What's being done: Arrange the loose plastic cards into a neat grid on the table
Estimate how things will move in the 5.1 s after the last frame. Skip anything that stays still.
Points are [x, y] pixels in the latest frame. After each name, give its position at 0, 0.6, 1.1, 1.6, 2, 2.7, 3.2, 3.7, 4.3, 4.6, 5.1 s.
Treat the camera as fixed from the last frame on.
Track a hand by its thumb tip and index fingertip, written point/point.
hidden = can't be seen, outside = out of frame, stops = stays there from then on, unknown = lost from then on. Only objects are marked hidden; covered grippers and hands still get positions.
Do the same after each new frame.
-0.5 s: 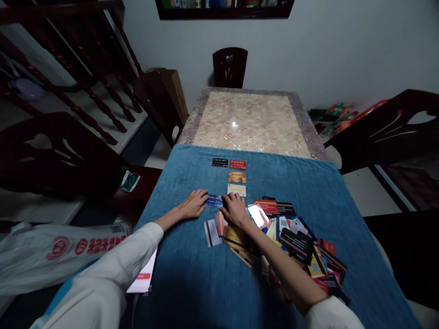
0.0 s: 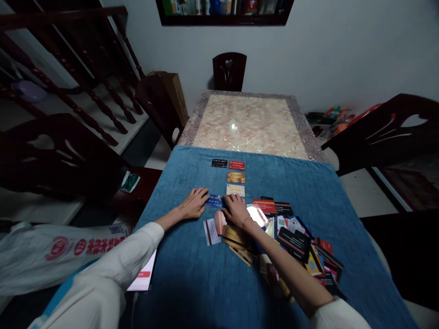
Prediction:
red card: [219, 222] [219, 222] [219, 226] [214, 229] [213, 229] [212, 233] [214, 226] [215, 217] [214, 216] [214, 216] [215, 208]
left hand: [204, 207]/[211, 198] [211, 223]/[228, 215] [206, 230]/[216, 225] [203, 231]/[216, 224] [202, 234]/[214, 227] [201, 236]/[208, 232] [205, 227]/[209, 227] [207, 218]/[215, 215] [206, 221]/[216, 210] [208, 219]/[216, 211] [208, 210]/[217, 203]
right hand: [223, 208]/[223, 198] [228, 225]/[230, 218] [233, 227]/[230, 222] [215, 238]/[217, 221] [217, 237]/[215, 222] [215, 242]/[214, 225] [218, 232]/[216, 227] [225, 223]/[219, 217] [225, 222]/[218, 211] [226, 222]/[218, 211] [228, 215]/[222, 203]

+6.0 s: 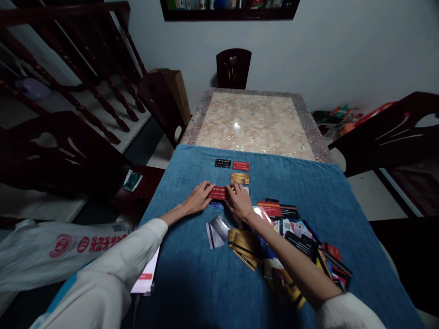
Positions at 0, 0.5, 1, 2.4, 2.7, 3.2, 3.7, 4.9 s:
left hand: [211, 198]/[217, 185] [211, 194]/[217, 184] [211, 192]/[216, 184] [210, 191]/[215, 185] [210, 191]/[216, 185] [210, 192]/[215, 185] [211, 204]/[221, 197] [211, 232]/[220, 223]
right hand: [227, 199]/[224, 186] [226, 196]/[226, 185] [226, 194]/[226, 185] [225, 192]/[226, 185] [225, 192]/[226, 185] [225, 192]/[225, 185] [226, 205]/[225, 198] [223, 238]/[224, 226]

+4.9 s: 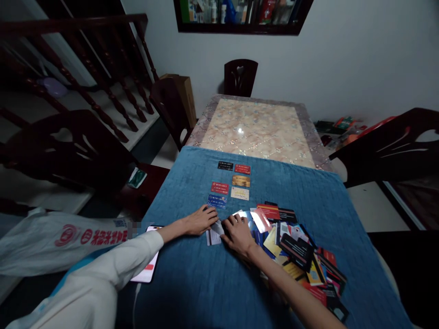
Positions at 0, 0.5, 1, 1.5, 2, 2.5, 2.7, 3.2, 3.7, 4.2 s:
black card: [219, 228] [219, 228] [220, 224] [220, 217] [220, 215] [221, 214] [221, 213] [225, 205] [226, 195] [227, 179]
left hand: [211, 229]/[220, 221] [213, 228]/[215, 223] [211, 224]/[217, 223] [210, 216]/[219, 214] [211, 214]/[222, 210] [210, 213]/[221, 208] [211, 211]/[222, 206] [216, 208]/[224, 198] [218, 198]/[227, 186] [219, 183]/[226, 173]
right hand: [222, 235]/[224, 225] [221, 236]/[221, 222] [223, 228]/[225, 227] [227, 222]/[225, 221] [231, 221]/[225, 213] [231, 220]/[227, 209] [232, 220]/[227, 207] [234, 212]/[231, 200] [234, 201]/[232, 188] [234, 186]/[231, 173]

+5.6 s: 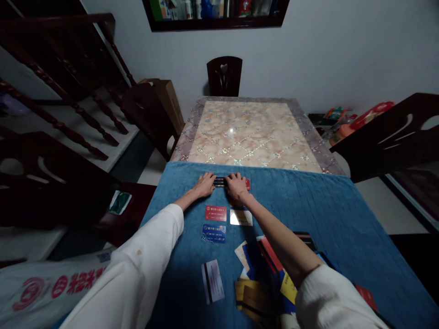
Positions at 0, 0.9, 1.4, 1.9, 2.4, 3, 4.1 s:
left hand: [214, 187]/[218, 180] [215, 187]/[218, 180] [219, 213]/[228, 207] [210, 259]/[226, 250] [200, 287]/[222, 270] [202, 295]/[219, 274] [204, 288]/[213, 284]
right hand: [227, 187]/[225, 180] [228, 192]/[227, 185] [230, 219]/[228, 214] [225, 266]/[225, 258] [207, 302]/[216, 274] [206, 307]/[213, 275] [224, 299]/[223, 290]

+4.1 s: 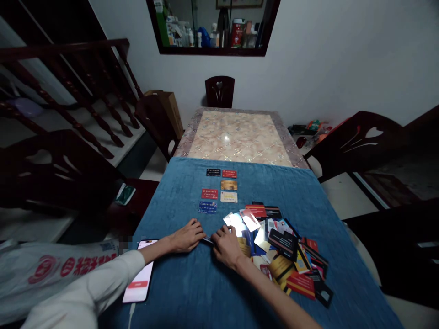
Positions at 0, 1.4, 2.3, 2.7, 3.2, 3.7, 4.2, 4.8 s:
silver card with magnetic stripe: [208, 241] [210, 232] [209, 234] [209, 223] [210, 198] [211, 183] stops
left hand: [200, 241]/[206, 239] [200, 234]/[212, 223] [204, 240]/[211, 224] [202, 229]/[210, 214] [204, 204]/[210, 193] [205, 188]/[209, 181] stops
right hand: [214, 246]/[214, 242] [223, 238]/[216, 226] [217, 243]/[213, 225] [219, 229]/[214, 215] [218, 204]/[217, 192] [219, 188]/[217, 180] stops

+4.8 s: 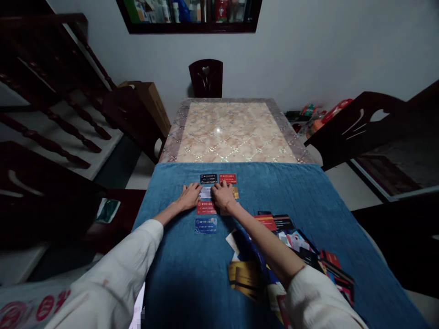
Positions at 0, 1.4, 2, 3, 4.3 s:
black card with white text: [300, 260] [300, 260] [293, 255] [294, 264] [290, 260]
left hand: [199, 198]/[204, 191] [239, 215]/[247, 207] [290, 268]/[298, 249] [292, 271]/[287, 265] [280, 256]/[295, 247]
right hand: [215, 199]/[213, 191] [255, 225]/[251, 216] [303, 268]/[301, 251] [307, 284]/[302, 271] [315, 276]/[307, 255]

